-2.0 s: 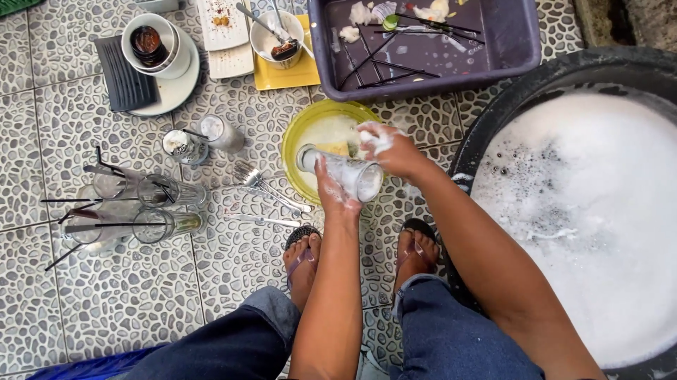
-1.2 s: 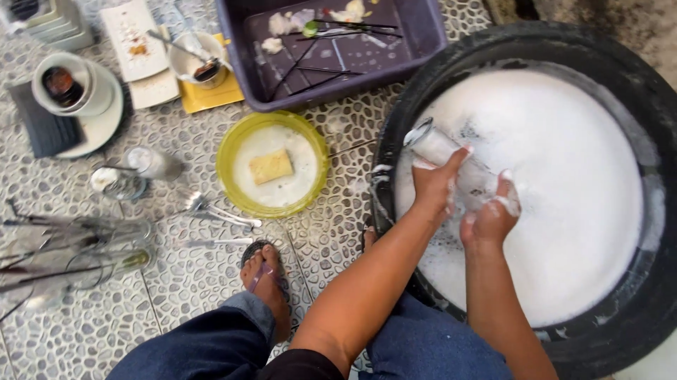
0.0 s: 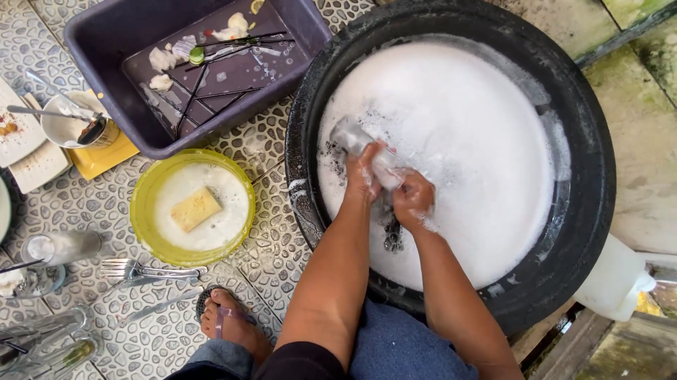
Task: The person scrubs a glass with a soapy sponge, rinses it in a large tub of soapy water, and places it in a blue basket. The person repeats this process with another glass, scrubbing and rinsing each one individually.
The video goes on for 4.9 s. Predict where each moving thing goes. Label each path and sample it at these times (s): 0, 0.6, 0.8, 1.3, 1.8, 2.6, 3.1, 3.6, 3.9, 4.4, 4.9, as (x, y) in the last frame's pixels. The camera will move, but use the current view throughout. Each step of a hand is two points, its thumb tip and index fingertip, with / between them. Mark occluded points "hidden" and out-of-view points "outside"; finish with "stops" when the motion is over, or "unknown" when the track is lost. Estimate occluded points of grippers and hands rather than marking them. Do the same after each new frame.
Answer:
tall clear ribbed glass: (370, 154) (383, 165) (373, 175) (367, 152) (389, 146) (383, 181) (391, 190) (391, 188) (386, 179) (386, 195) (388, 172)
left hand: (386, 140)/(375, 138) (401, 164)/(377, 158) (376, 155)/(360, 168) (386, 147)/(373, 149) (421, 150)/(408, 136) (383, 166)/(373, 176) (394, 153)/(392, 177) (395, 150)/(387, 170) (389, 145)/(381, 159) (393, 151)/(376, 172) (376, 145)/(382, 158)
right hand: (396, 188)/(397, 190) (395, 182)/(393, 184) (386, 194)/(383, 198) (392, 167)/(393, 172) (415, 152)/(400, 147) (386, 178)/(385, 182) (397, 152)/(383, 177) (399, 154)/(395, 165) (377, 196)/(391, 164) (411, 185)/(400, 180) (378, 195)/(385, 150)

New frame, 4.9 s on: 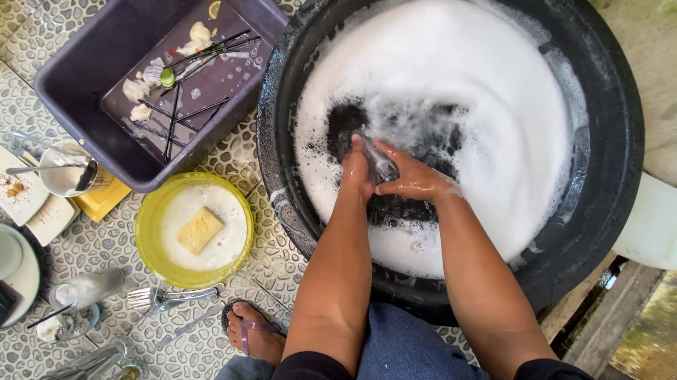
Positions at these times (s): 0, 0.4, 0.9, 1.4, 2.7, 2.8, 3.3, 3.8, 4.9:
tall clear ribbed glass: (378, 160) (382, 176) (378, 167) (376, 164) (380, 166) (378, 160) (381, 157) (376, 150) (388, 176)
left hand: (360, 134)/(372, 145) (374, 142)/(374, 148) (380, 141)/(369, 146) (380, 142)/(369, 147) (354, 138)/(359, 147) (344, 138)/(351, 150) (345, 134)/(351, 142) (337, 133)/(353, 143) (395, 149)/(386, 156)
right hand: (368, 190)/(369, 138) (385, 197)/(380, 155) (375, 205)/(377, 176) (367, 201)/(376, 158) (438, 148)/(420, 162) (440, 139)/(431, 157) (429, 135)/(423, 144) (399, 146)/(397, 147) (375, 197)/(392, 196)

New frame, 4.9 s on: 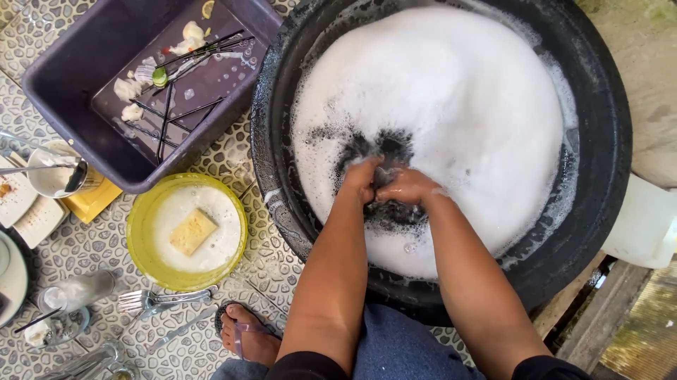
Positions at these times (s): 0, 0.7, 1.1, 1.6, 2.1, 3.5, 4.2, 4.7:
tall clear ribbed glass: (383, 177) (370, 136) (363, 160) (374, 163) (371, 161) (377, 146) (357, 135) (362, 147)
left hand: (389, 150)/(381, 158) (394, 132)/(371, 114) (367, 135)/(357, 143) (338, 137)/(355, 151) (349, 138)/(356, 146) (404, 141)/(382, 126) (347, 97)/(330, 101) (341, 116)/(333, 120)
right hand: (370, 198)/(387, 197) (361, 175)/(383, 112) (379, 160)/(388, 154) (379, 185)/(385, 181) (370, 185)/(362, 161) (367, 162)/(373, 137) (411, 142)/(407, 141) (410, 138)/(404, 132)

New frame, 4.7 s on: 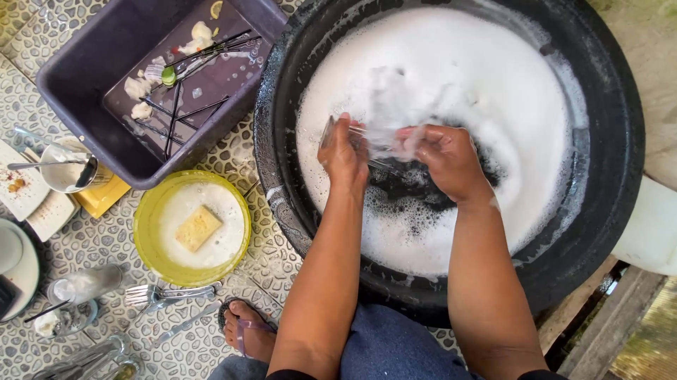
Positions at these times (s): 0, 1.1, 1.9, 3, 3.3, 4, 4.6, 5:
tall clear ribbed glass: (365, 146) (363, 141) (378, 146) (377, 141) (375, 143) (385, 140) (374, 129) (396, 167)
left hand: (344, 115)/(336, 118) (395, 125)/(372, 120) (333, 115)/(340, 120) (380, 122)/(360, 114) (389, 122)/(368, 120) (370, 120)/(362, 109) (398, 133)/(377, 121) (389, 144)/(375, 158)
right hand: (413, 136)/(407, 130) (443, 141)/(440, 145) (453, 135)/(451, 139) (451, 143)/(452, 145) (386, 183)/(397, 141) (391, 171)/(407, 124) (386, 172)/(397, 142) (416, 179)/(407, 174)

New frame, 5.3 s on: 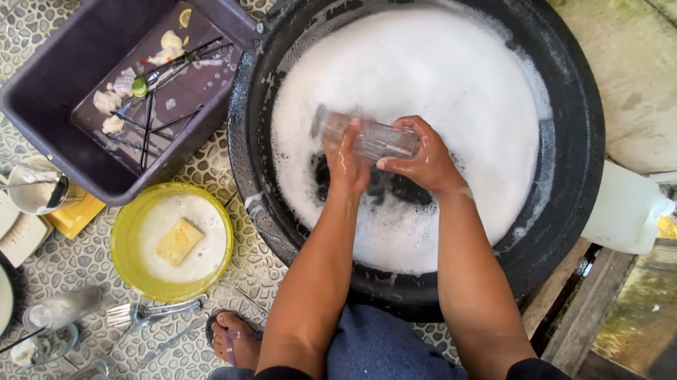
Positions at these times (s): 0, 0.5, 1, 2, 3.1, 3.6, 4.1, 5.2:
tall clear ribbed glass: (367, 136) (355, 124) (341, 135) (332, 127) (360, 128) (400, 135) (401, 140) (246, 163)
left hand: (360, 120)/(345, 112) (348, 139)/(338, 100) (340, 117)/(325, 113) (341, 117)/(302, 125) (385, 140)/(351, 111) (396, 168)/(379, 129) (396, 176)/(380, 139) (293, 196)/(244, 138)
right hand: (378, 167)/(393, 127) (364, 177)/(364, 141) (409, 135)/(407, 146) (416, 130)/(408, 127) (373, 150)/(385, 94) (387, 131)/(411, 94) (383, 142)/(410, 101) (241, 204)/(231, 151)

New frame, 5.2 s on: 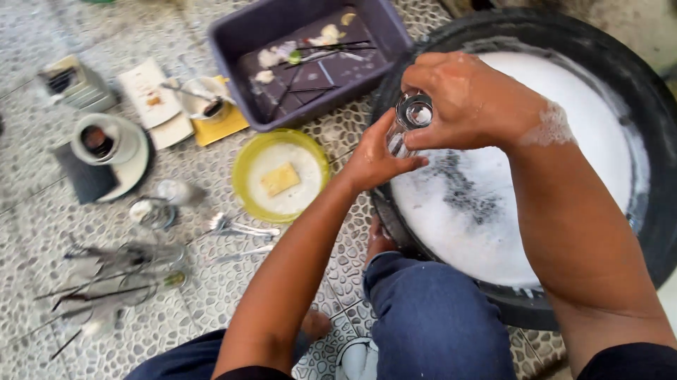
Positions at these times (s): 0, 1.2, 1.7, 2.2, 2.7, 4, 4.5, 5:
tall clear ribbed glass: (409, 122) outside outside outside outside outside stops
left hand: (423, 162)/(398, 111) outside outside outside outside outside outside outside
right hand: (410, 142)/(419, 105) outside outside outside outside outside outside outside

